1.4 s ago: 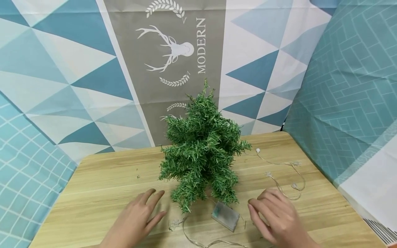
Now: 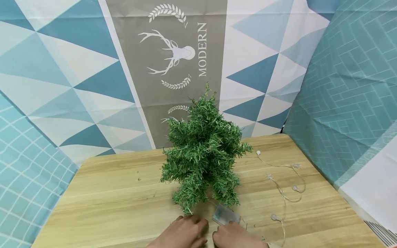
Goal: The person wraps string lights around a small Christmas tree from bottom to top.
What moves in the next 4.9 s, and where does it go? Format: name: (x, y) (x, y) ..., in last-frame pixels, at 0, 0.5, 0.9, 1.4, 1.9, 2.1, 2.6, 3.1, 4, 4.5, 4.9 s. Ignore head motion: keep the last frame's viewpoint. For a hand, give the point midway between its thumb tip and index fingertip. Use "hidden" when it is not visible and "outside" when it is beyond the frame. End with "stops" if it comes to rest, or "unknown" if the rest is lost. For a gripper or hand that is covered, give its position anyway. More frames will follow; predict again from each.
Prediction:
string lights with battery box: (274, 217) (227, 228) (242, 221) (249, 208) (258, 195) (261, 188) (258, 174) (259, 173) (268, 192) (255, 167) (248, 169)
left hand: (201, 240) (198, 241) (198, 235) (215, 245) (221, 228) (218, 222) (219, 214) (223, 213) (227, 212) (218, 207) (219, 205)
right hand: outside (231, 233) (241, 227) (250, 218) (264, 199) (269, 190) (273, 170) (274, 167) (286, 178) (269, 155) (259, 151)

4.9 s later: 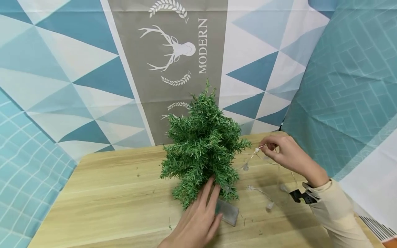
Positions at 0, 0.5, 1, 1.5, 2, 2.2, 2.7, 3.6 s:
string lights with battery box: (247, 165) (245, 158) (239, 149) (238, 143) (239, 125) (236, 119) (230, 105) (188, 95)
left hand: (218, 201) (218, 203) (219, 217) (178, 193) (142, 100) (158, 84) (198, 95) (132, 91)
right hand: (259, 148) (258, 132) (240, 127) (238, 113) (231, 84) (230, 73) (218, 71) (235, 97)

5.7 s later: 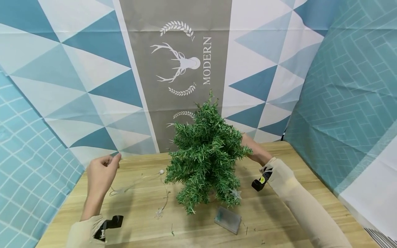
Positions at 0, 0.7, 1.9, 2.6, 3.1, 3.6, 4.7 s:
string lights with battery box: (146, 179) (141, 185) (156, 206) (172, 213) (187, 202) (196, 197) (197, 212)
left hand: (113, 164) (123, 166) (159, 198) (183, 191) (187, 195) (183, 192) (170, 195)

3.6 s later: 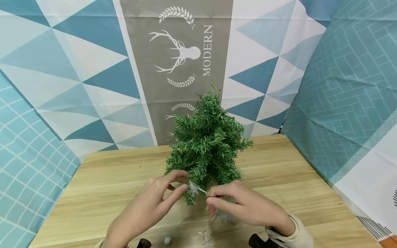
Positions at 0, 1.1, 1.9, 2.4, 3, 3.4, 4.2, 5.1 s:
string lights with battery box: (198, 190) (199, 204) (209, 203) (221, 189) (236, 178) (235, 170) (228, 196) (223, 200)
left hand: (186, 185) (171, 188) (187, 189) (184, 187) (181, 182) (175, 176) (215, 206) (219, 218)
right hand: (207, 209) (220, 224) (231, 220) (249, 197) (252, 164) (254, 172) (245, 208) (228, 206)

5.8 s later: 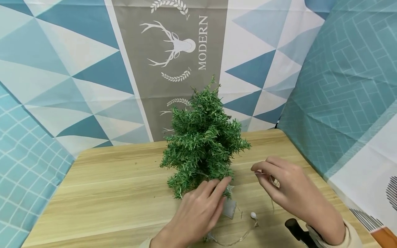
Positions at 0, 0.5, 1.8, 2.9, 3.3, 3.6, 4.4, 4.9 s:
string lights with battery box: (245, 178) (245, 164) (241, 161) (265, 147) (265, 135) (262, 144) (271, 149) (266, 158)
small green Christmas tree: (203, 143) (203, 143) (203, 143) (205, 145) (207, 146) (206, 148) (207, 149) (203, 150)
left hand: (224, 191) (223, 196) (210, 184) (215, 187) (202, 188) (190, 184) (174, 171) (167, 163)
right hand: (252, 175) (260, 157) (263, 152) (273, 138) (272, 125) (268, 137) (293, 139) (318, 125)

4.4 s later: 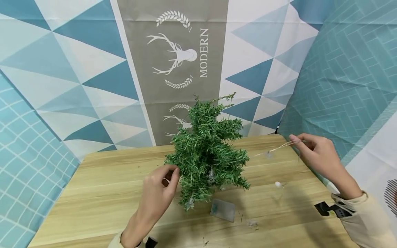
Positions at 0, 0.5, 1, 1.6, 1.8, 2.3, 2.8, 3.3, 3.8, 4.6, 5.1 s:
string lights with battery box: (268, 153) (262, 162) (260, 158) (258, 154) (261, 152) (253, 151) (251, 144) (244, 141) (240, 137) (236, 138) (232, 133)
left hand: (175, 172) (168, 165) (160, 182) (256, 198) (261, 186) (252, 182) (248, 185) (243, 189) (241, 199) (157, 140) (157, 96)
right hand: (289, 144) (310, 130) unknown

